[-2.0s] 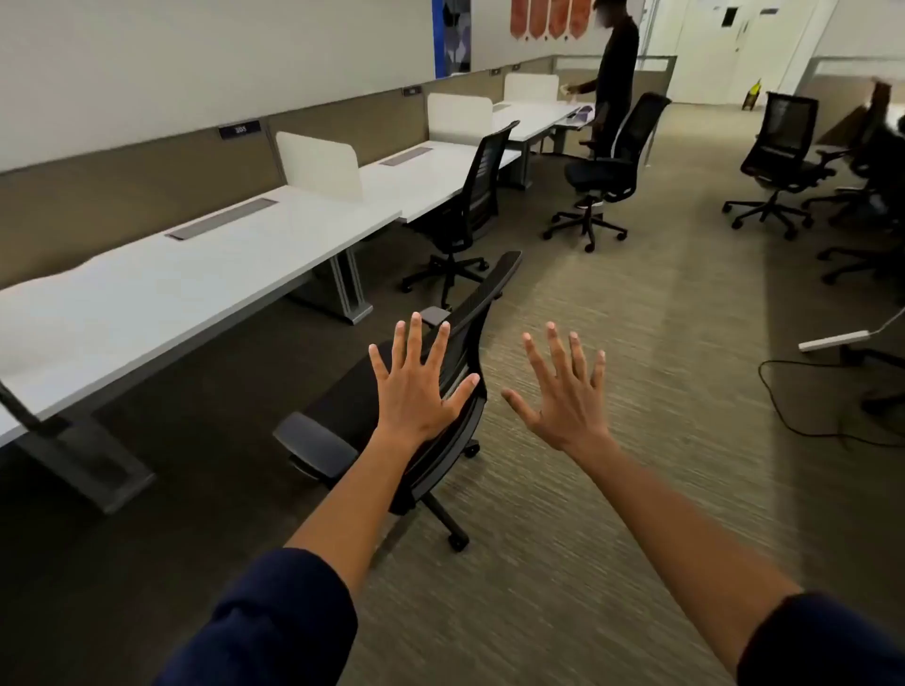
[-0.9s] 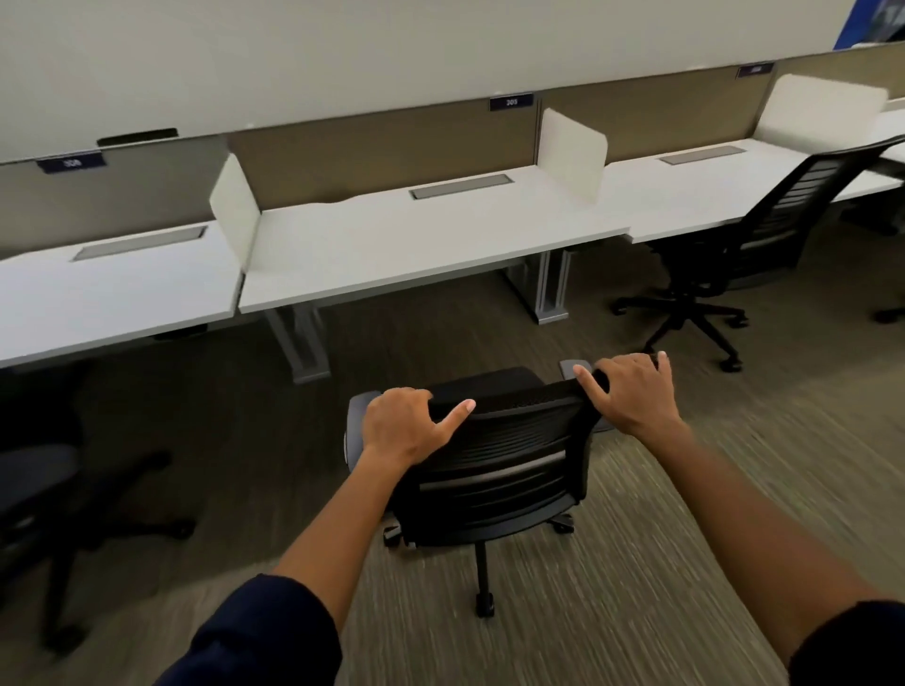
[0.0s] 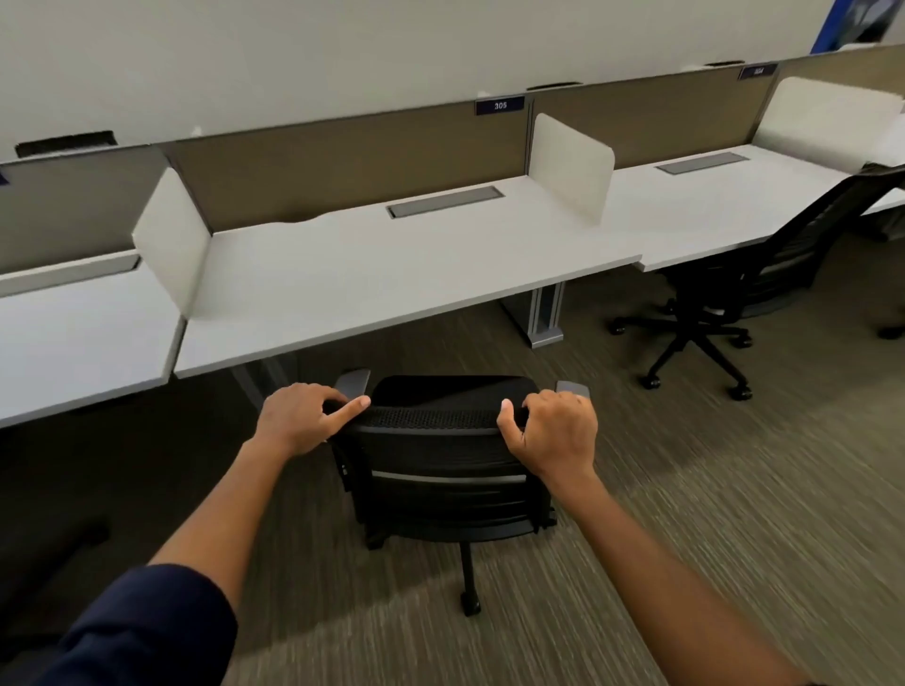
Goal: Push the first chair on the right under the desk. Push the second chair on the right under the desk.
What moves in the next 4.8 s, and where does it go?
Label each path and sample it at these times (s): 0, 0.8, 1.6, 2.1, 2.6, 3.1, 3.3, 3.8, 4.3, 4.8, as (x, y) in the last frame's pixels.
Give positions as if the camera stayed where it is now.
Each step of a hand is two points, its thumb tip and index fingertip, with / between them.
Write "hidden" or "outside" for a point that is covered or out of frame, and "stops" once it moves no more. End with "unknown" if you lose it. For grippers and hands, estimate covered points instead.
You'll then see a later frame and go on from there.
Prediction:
black mesh-back office chair: (450, 474) (450, 375) (459, 344) (452, 330) stops
left hand: (366, 403)/(352, 402) (391, 296)/(373, 316) (432, 263)/(403, 294) (420, 243)/(388, 245) (413, 242)/(376, 226) (423, 283)/(382, 258) (402, 311)/(354, 288) (220, 454)/(141, 438) outside outside
right hand: (508, 401)/(535, 430) (500, 290)/(517, 311) (509, 242)/(509, 250) (493, 230)/(494, 212) (490, 232)/(490, 210) (454, 269)/(454, 232) (420, 301)/(414, 261) (247, 428)/(232, 368) outside outside

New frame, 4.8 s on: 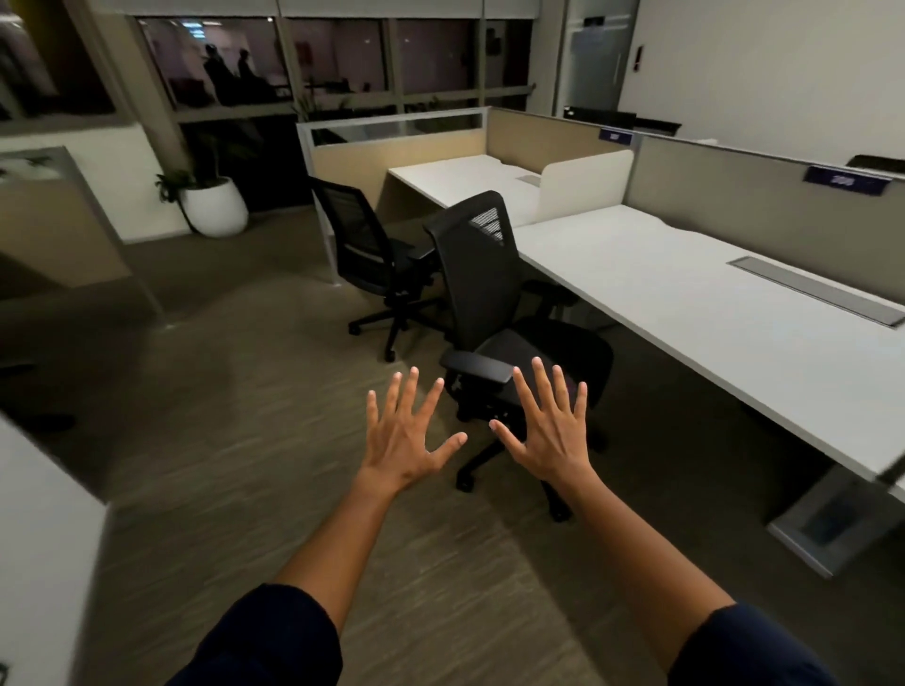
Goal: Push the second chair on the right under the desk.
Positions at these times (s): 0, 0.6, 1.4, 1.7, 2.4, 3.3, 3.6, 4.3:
black mesh-back office chair: (509, 332) (509, 332) (509, 332) (509, 332) (484, 339) (490, 349) (499, 350) (530, 340)
left hand: (462, 433)/(436, 378) (367, 312)/(355, 284) (355, 244)/(358, 226) (367, 220)/(374, 205) (375, 222)/(394, 211) (431, 226)/(454, 225) (454, 233)/(460, 242) (505, 237)/(489, 246)
right hand: (495, 422)/(520, 371) (399, 309)/(419, 278) (390, 224)/(416, 205) (411, 209)/(437, 194) (426, 238)/(437, 226) (470, 238)/(487, 268) (497, 241)/(518, 277) (555, 244)/(571, 284)

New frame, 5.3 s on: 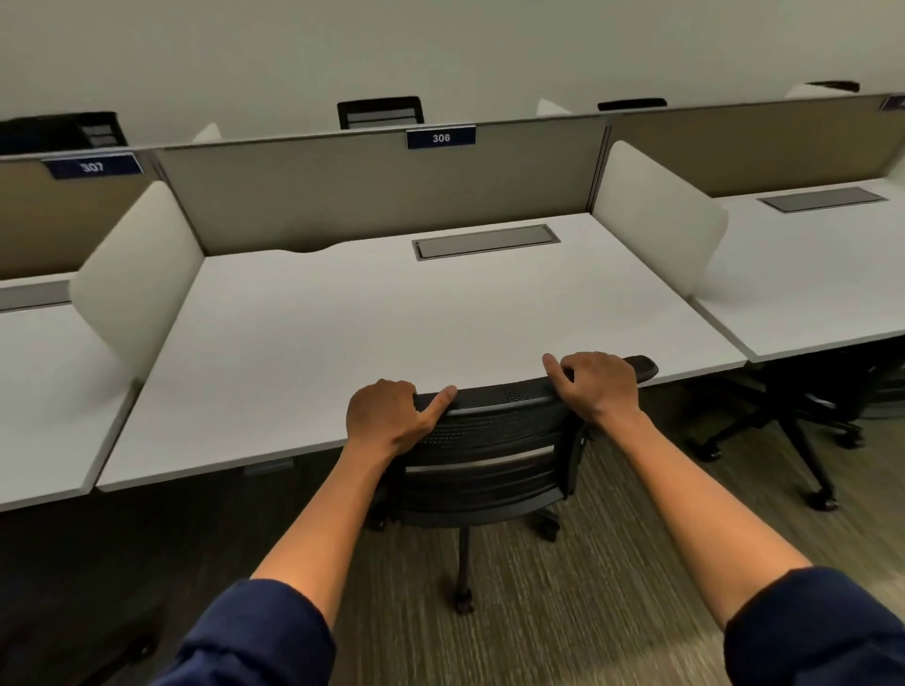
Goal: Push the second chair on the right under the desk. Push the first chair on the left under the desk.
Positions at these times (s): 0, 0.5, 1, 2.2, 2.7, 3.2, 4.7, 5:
black mesh-back office chair: (478, 458) (480, 460) (480, 463) outside stops
left hand: (454, 391)/(407, 423) (452, 396)/(408, 437) (446, 395)/(400, 435) (495, 449)/(442, 389) (451, 573)/(385, 503) outside unknown
right hand: (544, 358)/(569, 390) (546, 363)/(573, 396) (544, 359)/(556, 381) (538, 423)/(550, 358) (471, 537)/(471, 456) outside unknown

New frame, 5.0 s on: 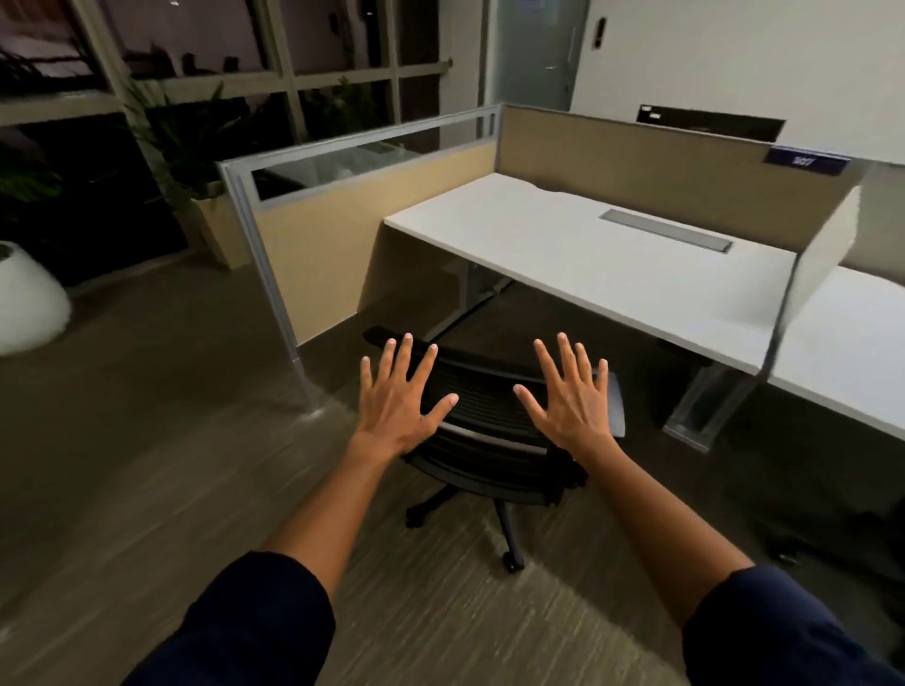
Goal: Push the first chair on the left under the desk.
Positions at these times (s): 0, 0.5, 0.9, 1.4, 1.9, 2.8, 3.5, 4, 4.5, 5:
black mesh-back office chair: (481, 436) (487, 436) (489, 423) (500, 381) (517, 349) (514, 316) (500, 308) (504, 289) stops
left hand: (452, 392)/(429, 342) (432, 352)/(424, 335) (441, 309)/(418, 327) (472, 272)/(447, 293) (499, 247)/(476, 264) (497, 223)/(477, 232) (477, 215)/(463, 234) (484, 211)/(488, 204) (490, 209)/(494, 202) (500, 215)/(510, 196)
right hand: (520, 387)/(542, 346) (518, 358)/(547, 370) (529, 330)/(546, 362) (554, 289)/(565, 315) (576, 266)/(586, 271) (563, 241)/(569, 261) (525, 232)/(540, 257) (524, 218)/(557, 219) (535, 222)/(562, 216) (535, 221)/(567, 210)

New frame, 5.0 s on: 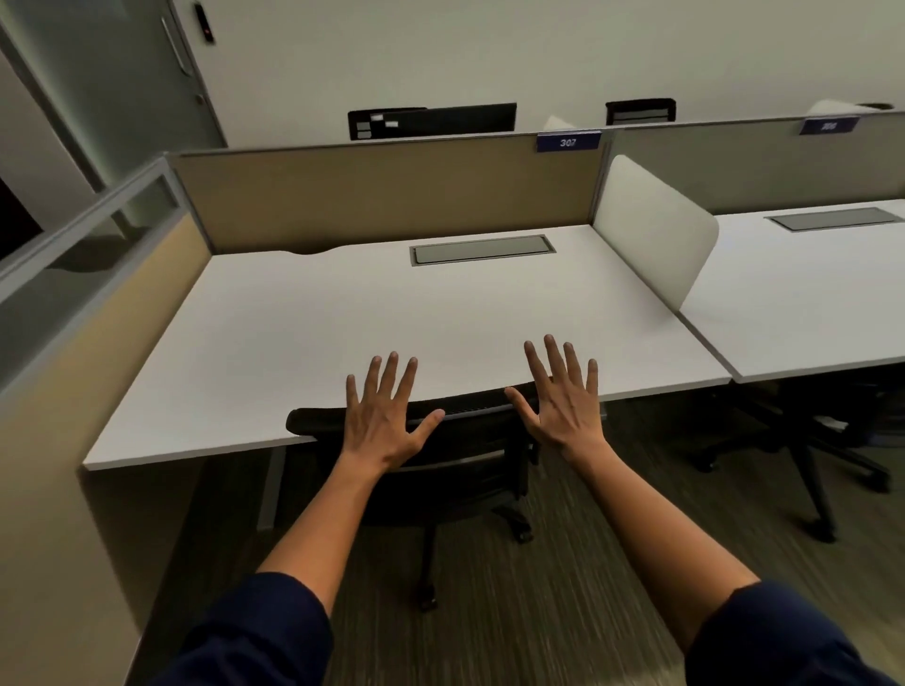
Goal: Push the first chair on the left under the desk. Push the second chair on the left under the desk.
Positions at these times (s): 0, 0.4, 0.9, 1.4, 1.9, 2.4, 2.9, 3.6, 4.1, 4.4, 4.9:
black mesh-back office chair: (841, 410) (841, 410) (841, 410) (841, 410) (841, 410) (841, 410) (841, 410) outside outside outside outside
left hand: (439, 410)/(408, 355) (609, 438)/(586, 370) outside outside outside outside outside outside outside outside outside
right hand: (512, 390)/(533, 340) (665, 428)/(699, 378) outside outside outside outside outside outside outside outside outside

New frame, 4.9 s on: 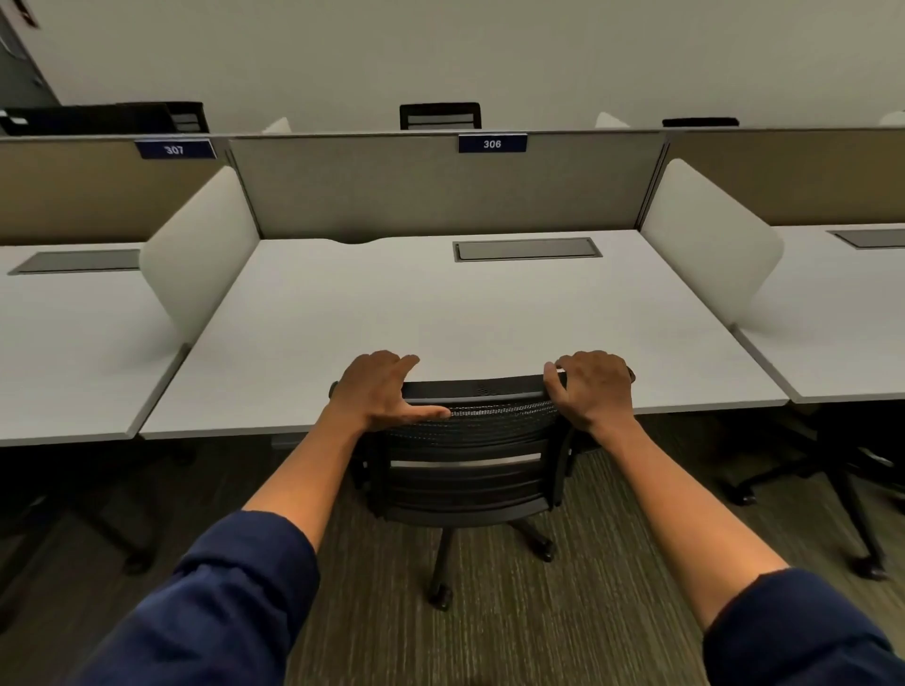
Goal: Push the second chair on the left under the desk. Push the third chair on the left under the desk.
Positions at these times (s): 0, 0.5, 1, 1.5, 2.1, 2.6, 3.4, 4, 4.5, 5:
left hand: (447, 410)/(416, 360) (461, 429)/(424, 356) (549, 486)/(511, 399) (656, 525)/(611, 433) (468, 451)/(429, 393) (430, 399)/(403, 366) (455, 424)/(411, 372) (719, 469)/(677, 385) outside outside
right hand: (549, 363)/(566, 380) (545, 395)/(566, 354) (606, 470)/(634, 401) (732, 510)/(755, 434) (561, 456)/(576, 391) (555, 395)/(557, 368) (556, 423)/(571, 368) (767, 476)/(803, 414) outside outside

